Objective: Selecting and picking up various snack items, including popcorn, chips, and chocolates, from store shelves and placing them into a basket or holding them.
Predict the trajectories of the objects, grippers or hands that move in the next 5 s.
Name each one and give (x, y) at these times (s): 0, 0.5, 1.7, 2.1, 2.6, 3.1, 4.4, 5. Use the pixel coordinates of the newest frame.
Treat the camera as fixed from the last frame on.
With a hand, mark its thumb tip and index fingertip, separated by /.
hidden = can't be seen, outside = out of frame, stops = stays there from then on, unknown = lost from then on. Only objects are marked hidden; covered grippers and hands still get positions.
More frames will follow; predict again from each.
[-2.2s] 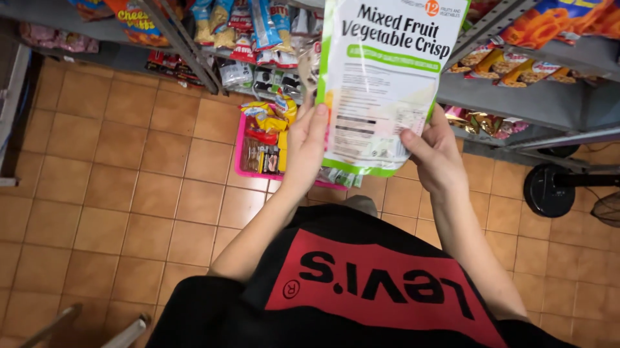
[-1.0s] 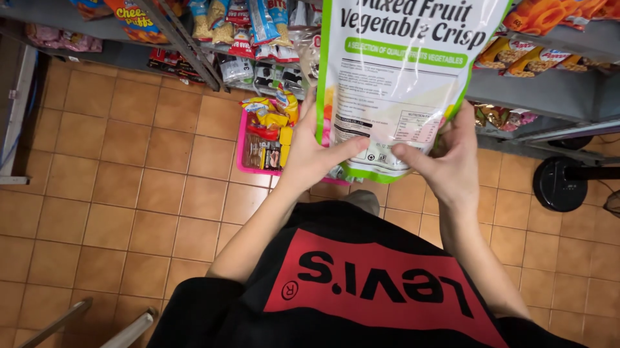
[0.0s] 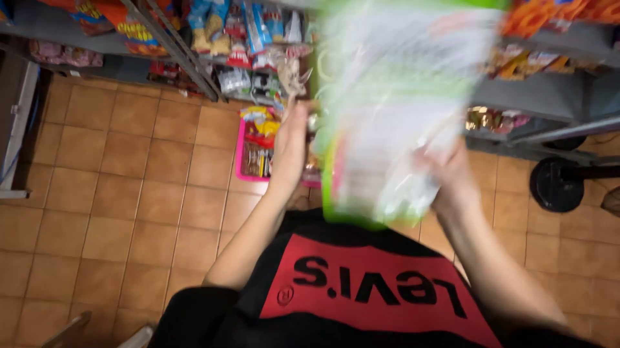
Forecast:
green Mixed Fruit Vegetable Crisp pouch: (399, 102) (396, 90) (377, 100) (387, 86) (364, 98) (373, 111) (356, 129) (353, 121)
brown Oishi snack bag: (302, 97) (306, 108) (299, 120) (313, 135) hidden hidden hidden hidden
left hand: (300, 114)/(317, 100) (293, 104)/(320, 106) (285, 114)/(317, 107) (286, 118)/(327, 120) (333, 132)/(339, 123) (334, 145)/(338, 137) (311, 128)/(335, 128) (328, 145)/(331, 138)
right hand: (478, 110)/(455, 90) (438, 120)/(438, 97) (397, 150)/(393, 123) (419, 127)/(416, 110) (402, 134)/(399, 113) (397, 146)/(398, 128) (390, 130)/(380, 129) (361, 173)/(362, 149)

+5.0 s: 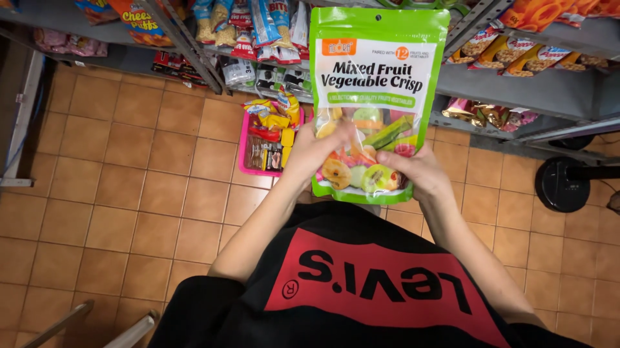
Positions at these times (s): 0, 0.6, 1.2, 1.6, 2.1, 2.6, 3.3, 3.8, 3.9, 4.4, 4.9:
green Mixed Fruit Vegetable Crisp pouch: (373, 104) (400, 71) (386, 65) (397, 74) (398, 78) (371, 91) (390, 71) (394, 75) (395, 76) (466, 65) (484, 70)
brown Oishi snack bag: hidden (319, 114) (316, 108) (327, 78) (327, 90) hidden hidden hidden hidden (371, 78) (397, 58)
left hand: (348, 128)/(350, 122) (311, 70)/(345, 74) (302, 56)/(341, 60) (310, 65)/(349, 67) (308, 63)/(358, 69) (340, 76)/(349, 62) (357, 61)/(361, 54) (374, 67)/(378, 58) (388, 80)/(387, 55) (357, 53)/(377, 58) (400, 65)/(415, 61)
right hand: (379, 159)/(379, 135) (410, 123)/(423, 91) (411, 107)/(420, 78) (411, 110)/(412, 97) (428, 106)/(421, 101) (418, 107)/(441, 69) (415, 74)/(423, 53) (397, 99)/(400, 75) (396, 102)/(398, 76) (468, 96)/(481, 72) (497, 96)/(513, 66)

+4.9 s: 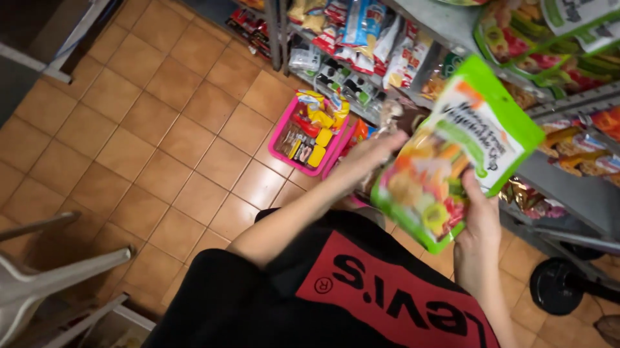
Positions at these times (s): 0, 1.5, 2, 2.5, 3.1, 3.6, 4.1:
green Mixed Fruit Vegetable Crisp pouch: (453, 155) (290, 171) (286, 175) (310, 172) (294, 195) (258, 262) (220, 278)
brown Oishi snack bag: (389, 130) hidden hidden hidden hidden hidden outside
left hand: (393, 135)/(402, 138) (292, 206)/(291, 191) (283, 212)/(280, 199) (299, 208)/(303, 199) (293, 238)/(295, 226) (267, 315)/(258, 298) outside/(228, 332)
right hand: (462, 175)/(474, 156) (341, 143)/(337, 146) (320, 169)/(313, 158) (335, 180)/(327, 165) (319, 208)/(312, 190) (294, 265)/(285, 247) (245, 269)/(225, 260)

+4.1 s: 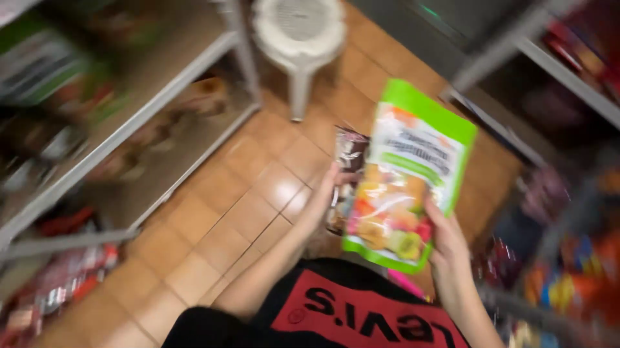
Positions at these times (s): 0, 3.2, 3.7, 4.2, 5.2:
green Mixed Fruit Vegetable Crisp pouch: (407, 177) (171, 176) (157, 191) (141, 208) outside
brown Oishi snack bag: (347, 179) hidden (142, 214) hidden hidden
left hand: (335, 168)/(359, 176) (144, 224)/(155, 196) (129, 243)/(148, 203) (129, 242)/(135, 224) outside

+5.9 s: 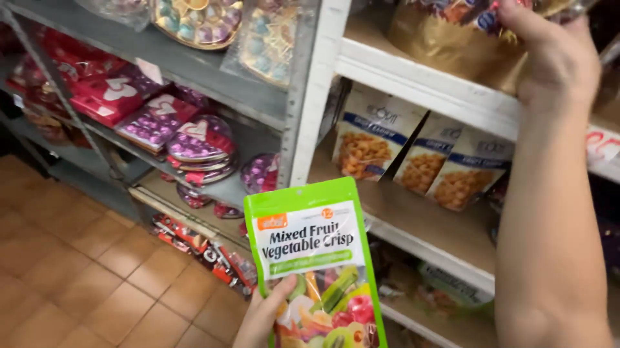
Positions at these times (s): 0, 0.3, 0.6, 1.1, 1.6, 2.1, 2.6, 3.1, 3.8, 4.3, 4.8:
green Mixed Fruit Vegetable Crisp pouch: (314, 276) (282, 290) (278, 288) (276, 284) (287, 289) (285, 279) (302, 288) (282, 290) (291, 277) (296, 292) (290, 292)
gold and red Nuts Crisp bag: (470, 24) (446, 42) (392, 169) (339, 293) (352, 310) (345, 293) (385, 306) (345, 303) (350, 312) (370, 315) (366, 318)
left hand: (291, 278)/(293, 258) (261, 292)/(265, 273) (259, 287)/(271, 273) (274, 287)/(292, 294) (294, 318)/(299, 305) (294, 309)/(296, 296) (280, 287)/(291, 289) (283, 292)/(293, 297) (296, 306)/(304, 298) (289, 292)/(299, 300) (287, 292)/(301, 300)
right hand: (522, 2)/outside outside/(533, 8) (421, 206)/(444, 173) (354, 347)/(355, 329) (394, 297)/(411, 278) outside/(362, 322) outside (365, 347)/(385, 325) outside outside/(382, 337) outside/(382, 341)

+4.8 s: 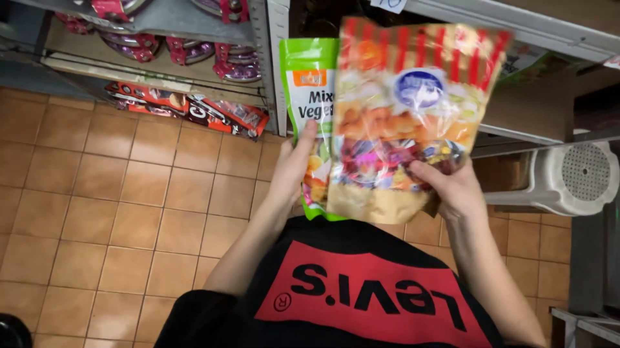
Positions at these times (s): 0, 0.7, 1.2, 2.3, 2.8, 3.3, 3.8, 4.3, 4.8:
green Mixed Fruit Vegetable Crisp pouch: (312, 124) (306, 123) (340, 150) (335, 156) (321, 154) (321, 147) (334, 153) (320, 152) (325, 152)
gold and red Nuts Crisp bag: (407, 121) (383, 125) (390, 145) (392, 152) (377, 156) (389, 148) (406, 141) (385, 159) (377, 164)
left hand: (311, 124)/(326, 127) (335, 142)/(331, 131) (330, 144)/(334, 150) (332, 144)/(338, 158) (335, 164)/(339, 164) (326, 156)/(325, 148) (328, 159)/(332, 156) (331, 162)/(332, 155) (339, 161)/(341, 168)
right hand: (417, 161)/(427, 138) (410, 162)/(412, 157) (393, 175)/(394, 157) (394, 179)/(394, 166) (387, 180)/(390, 168) (392, 176)/(395, 163) (425, 168)/(423, 152) (407, 176)/(407, 163) (392, 187)/(393, 180)

